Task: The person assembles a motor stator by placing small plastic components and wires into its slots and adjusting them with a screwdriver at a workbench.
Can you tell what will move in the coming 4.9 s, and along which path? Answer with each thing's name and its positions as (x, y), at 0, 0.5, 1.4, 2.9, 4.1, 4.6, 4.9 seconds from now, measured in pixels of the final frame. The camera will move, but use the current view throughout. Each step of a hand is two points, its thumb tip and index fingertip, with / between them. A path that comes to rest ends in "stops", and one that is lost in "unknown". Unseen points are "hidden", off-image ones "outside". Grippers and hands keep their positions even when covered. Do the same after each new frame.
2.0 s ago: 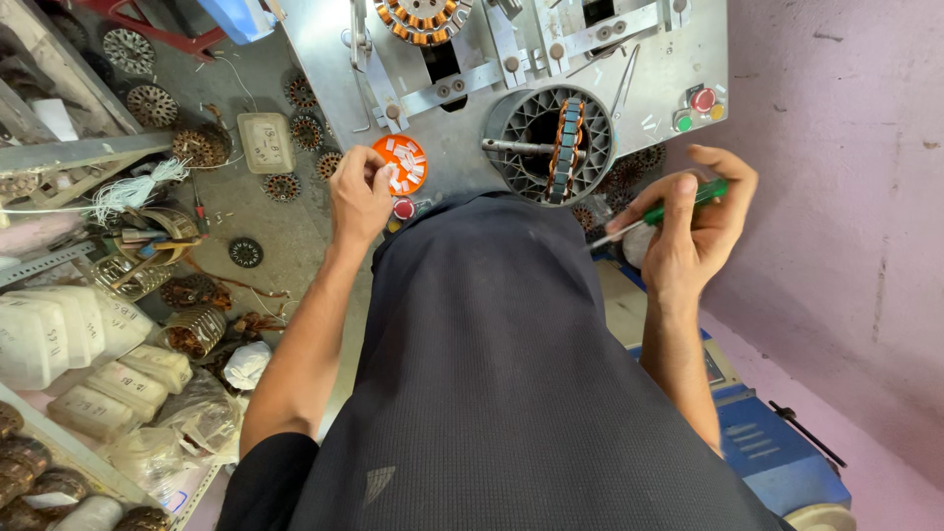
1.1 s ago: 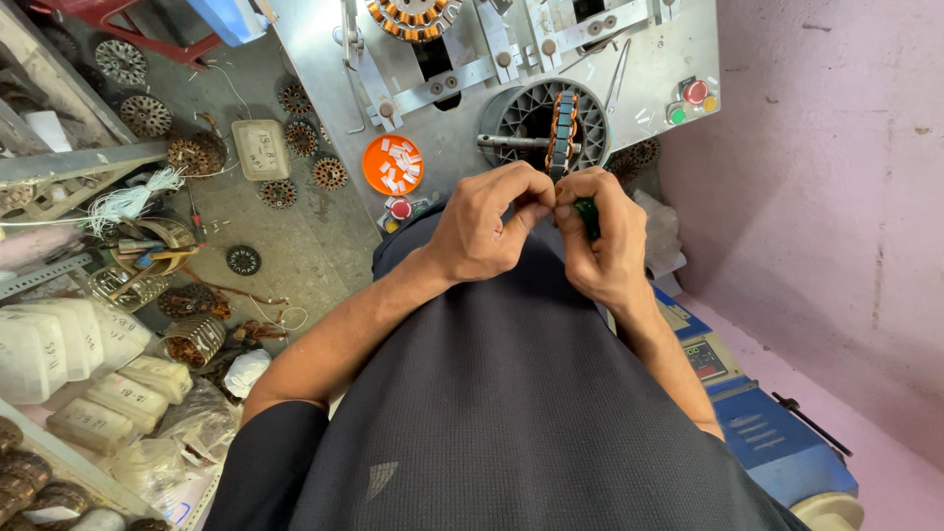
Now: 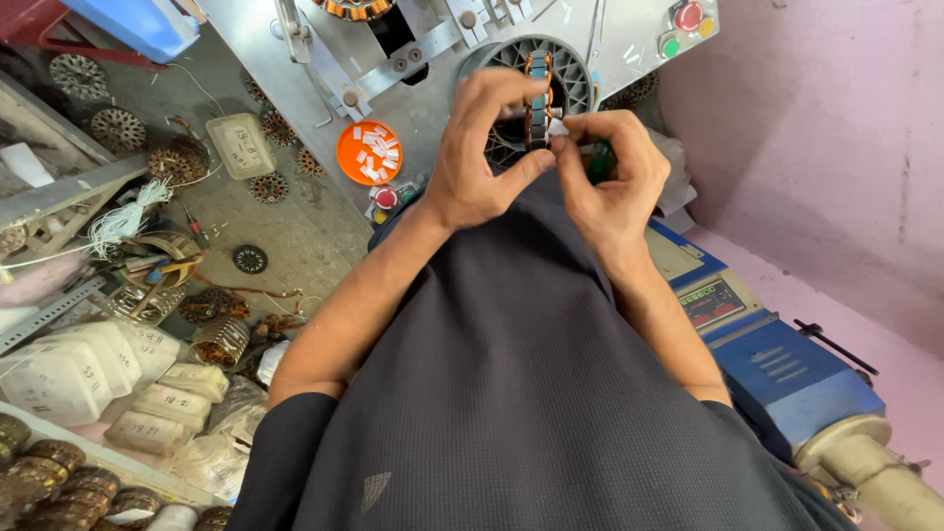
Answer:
green-handled screwdriver: (597, 159) (595, 155) (583, 171) (599, 107) (638, 133) (629, 180) (598, 197)
copper-wound stator on a shaft: (538, 100) (539, 121) (543, 115) (535, 132) (542, 127) (552, 118) (549, 124)
left hand: (552, 156)/(540, 87) (560, 141)/(559, 55) (536, 139)/(559, 107) (527, 161)/(545, 108) (559, 167)/(572, 64) (540, 135)/(573, 82) (544, 140)/(562, 106)
right hand: (563, 135)/(575, 126) (562, 132)/(573, 125) (556, 136)/(569, 136) (549, 131)/(559, 123) (660, 124)/(676, 115) (595, 164)/(676, 184) (577, 168)/(622, 215)

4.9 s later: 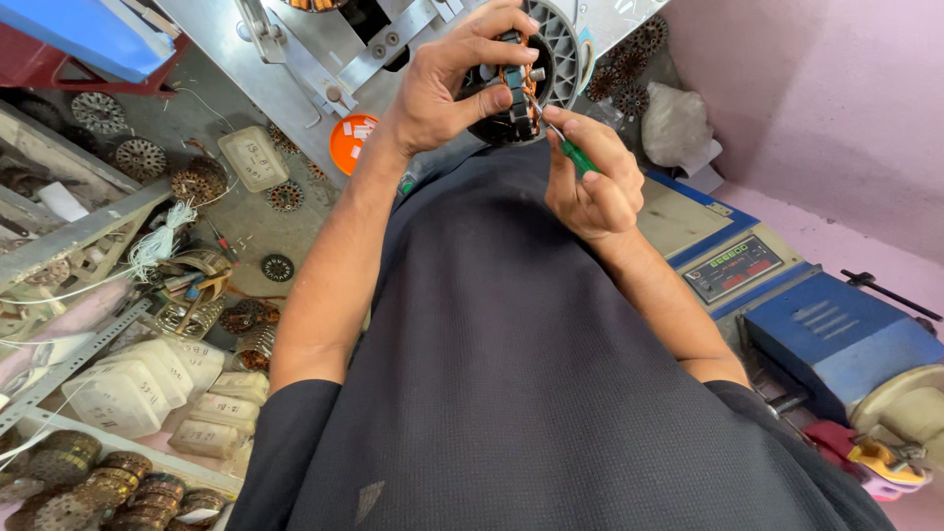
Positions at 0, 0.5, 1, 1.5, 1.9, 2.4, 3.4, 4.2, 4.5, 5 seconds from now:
green-handled screwdriver: (575, 155) (570, 93) (607, 62) (564, 98) (711, 55) (595, 99) (502, 185) (586, 153) (579, 139) (539, 152)
copper-wound stator on a shaft: (518, 84) (512, 82) (512, 87) (507, 90) (492, 78) stops
small white plastic insert: hidden hidden hidden hidden hidden (346, 133) (454, 176) (541, 159) (521, 148) (480, 135)
left hand: (516, 102)/(528, 63) (499, 86)/(523, 56) (509, 89)/(523, 58) (509, 90)/(522, 60) (366, 113)/(357, 106) (352, 137)/(342, 132) (441, 182)/(433, 172) (532, 163)/(529, 162) (518, 161)/(509, 150) (471, 142)/(462, 134)
right hand: (551, 127)/(600, 170) (552, 92)/(591, 86) (567, 72)/(632, 45) (543, 93)/(584, 85) (673, 34)/(760, 17) (562, 92)/(595, 61) (458, 180)/(457, 166) (551, 154)/(551, 144) (536, 144)/(540, 130) (494, 139)/(497, 127)

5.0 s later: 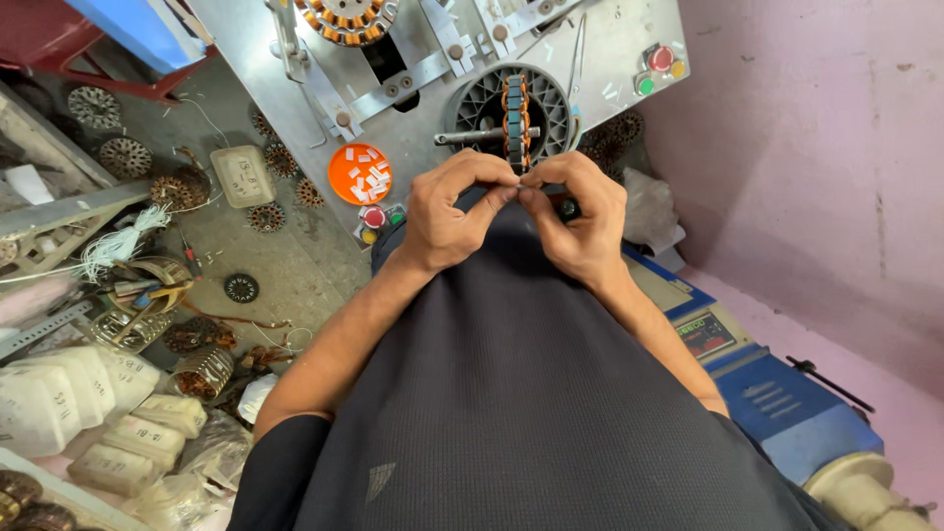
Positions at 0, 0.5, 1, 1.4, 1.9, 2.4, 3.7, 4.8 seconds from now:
green-handled screwdriver: (566, 207) (561, 180) (545, 183) (555, 161) (566, 132) (565, 120) (545, 194) (553, 90)
copper-wound stator on a shaft: (515, 125) (509, 134) (505, 134) (502, 138) (491, 147) (491, 148) (489, 139) (479, 132)
small white plastic insert: (519, 184) (525, 146) (517, 143) (510, 141) (513, 152) (512, 151) hidden hidden
left hand: (511, 189)/(506, 180) (494, 147)/(523, 90) (500, 153)/(515, 117) (495, 143)/(513, 118) (485, 168)/(504, 121) (490, 174)/(506, 117) (490, 144)/(506, 97) (488, 136)/(500, 107)
right hand: (528, 190)/(535, 180) (530, 152)/(540, 146) (521, 151)/(530, 146) (519, 152)/(513, 142) (518, 154)/(523, 141) (512, 145)/(527, 133) (521, 167)/(568, 210) (531, 99)/(566, 63)

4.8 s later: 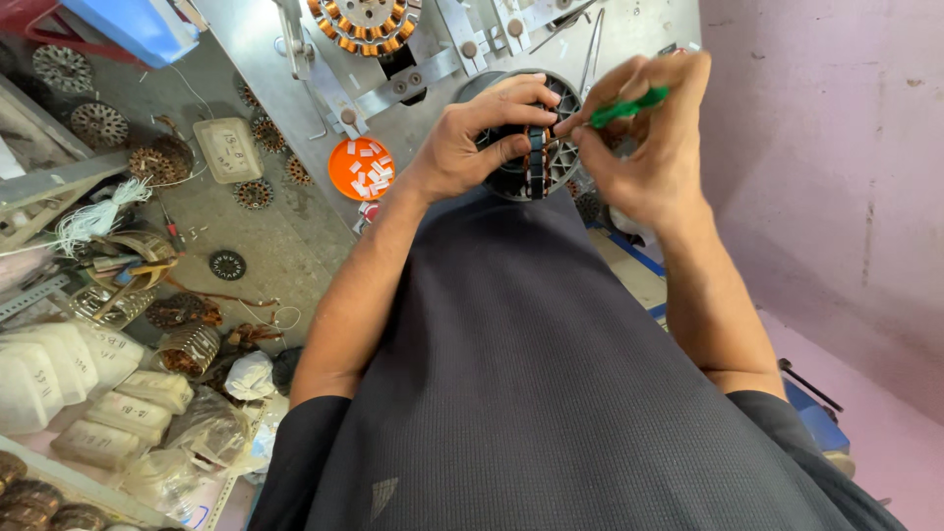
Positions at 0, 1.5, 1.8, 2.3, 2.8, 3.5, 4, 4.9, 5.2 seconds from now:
green-handled screwdriver: (617, 111) (606, 123) (606, 122) (608, 123) (563, 231) (574, 230) (592, 211) (585, 204) (600, 186)
copper-wound stator on a shaft: (537, 148) (527, 179) (527, 179) (527, 179) (527, 179) (527, 179) (527, 179) (527, 179) (519, 171)
small white plastic insert: hidden hidden hidden hidden (452, 181) (510, 211) (533, 196) (535, 176) (554, 150)
left hand: (536, 147)/(551, 119) (376, 171)/(373, 161) (380, 166)/(375, 159) (385, 173)/(375, 171) (451, 189)/(448, 183) (498, 211)/(497, 212) (522, 203)/(522, 185) (526, 189)/(524, 167) (519, 158)/(524, 86)
right hand: (587, 115)/(638, 88) (582, 107)/(594, 102) (583, 107)/(595, 101) (583, 110)/(595, 104) (520, 206)/(518, 192) (520, 208)/(528, 196) (543, 190)/(555, 182) (544, 179)/(553, 170) (561, 156)/(571, 147)

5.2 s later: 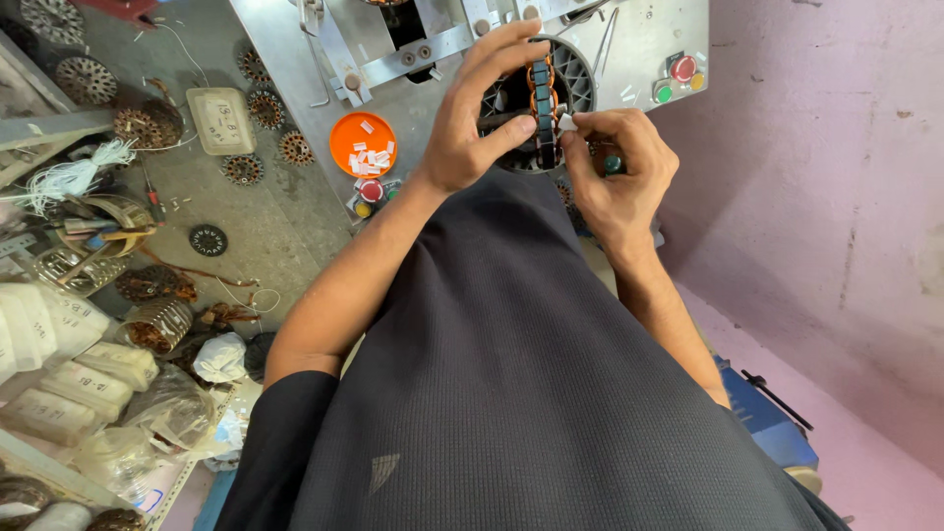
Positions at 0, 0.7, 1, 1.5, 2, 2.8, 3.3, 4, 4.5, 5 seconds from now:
green-handled screwdriver: (609, 162) (591, 156) (591, 135) (623, 98) (624, 88) (604, 81) (663, 83) (634, 175) (589, 181) (607, 156)
left hand: (531, 127)/(543, 50) (537, 125)/(555, 87) (540, 109)/(557, 83) (538, 121)/(559, 84) (542, 139)/(564, 86) (540, 141)/(558, 86) (559, 182)/(562, 47) (546, 154)/(569, 66) (538, 132)/(558, 98) (538, 133)/(556, 98)
right hand: (572, 130)/(583, 119) (563, 122)/(572, 116) (566, 119)/(569, 110) (567, 128)/(573, 110) (571, 121)/(580, 108) (564, 121)/(574, 99) (650, 81)/(691, 27) (594, 155)/(678, 174) (569, 158)/(611, 193) (580, 140)/(621, 175)

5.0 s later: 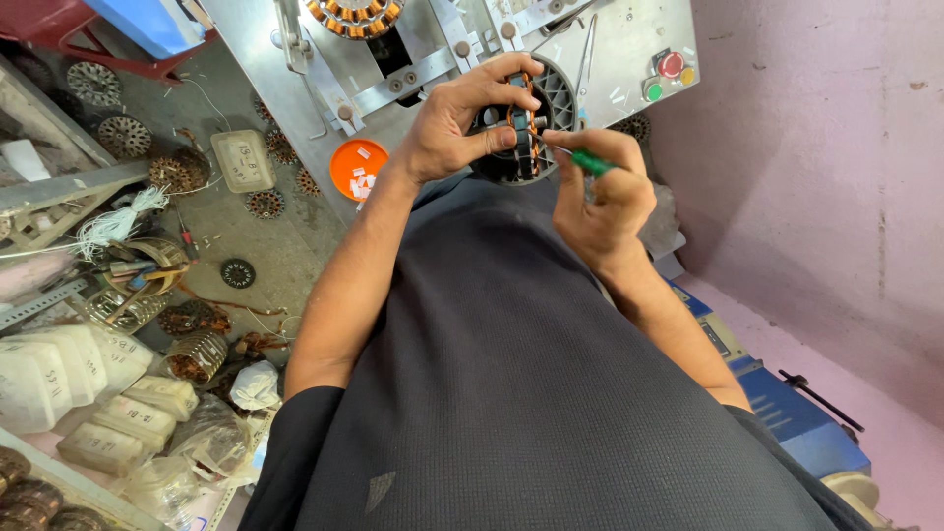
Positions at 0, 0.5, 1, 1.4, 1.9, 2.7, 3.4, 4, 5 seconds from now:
green-handled screwdriver: (584, 161) (615, 110) (594, 78) (643, 128) (704, 160) (625, 205) (578, 220) (587, 217) (595, 174)
copper-wound stator on a shaft: (522, 128) (520, 124) (521, 128) (531, 136) (531, 136) (531, 136) (531, 136) (531, 136) (538, 142)
small white plastic insert: hidden hidden hidden hidden (433, 109) (444, 138) (524, 211) (536, 207) (555, 144)
left hand: (519, 145)/(532, 110) (511, 131)/(531, 100) (518, 129)/(535, 102) (470, 105)/(453, 82) (444, 116)/(427, 111) (439, 141)/(438, 136) (517, 212)/(514, 205) (524, 214)/(524, 201) (525, 151)/(556, 111)
right hand: (557, 148)/(598, 178) (577, 112)/(646, 81) (562, 98)/(610, 59) (607, 119)/(674, 99) (682, 131)/(727, 125) (592, 184)/(582, 169) (536, 212)/(543, 202) (544, 212)/(552, 201) (560, 150)/(568, 143)

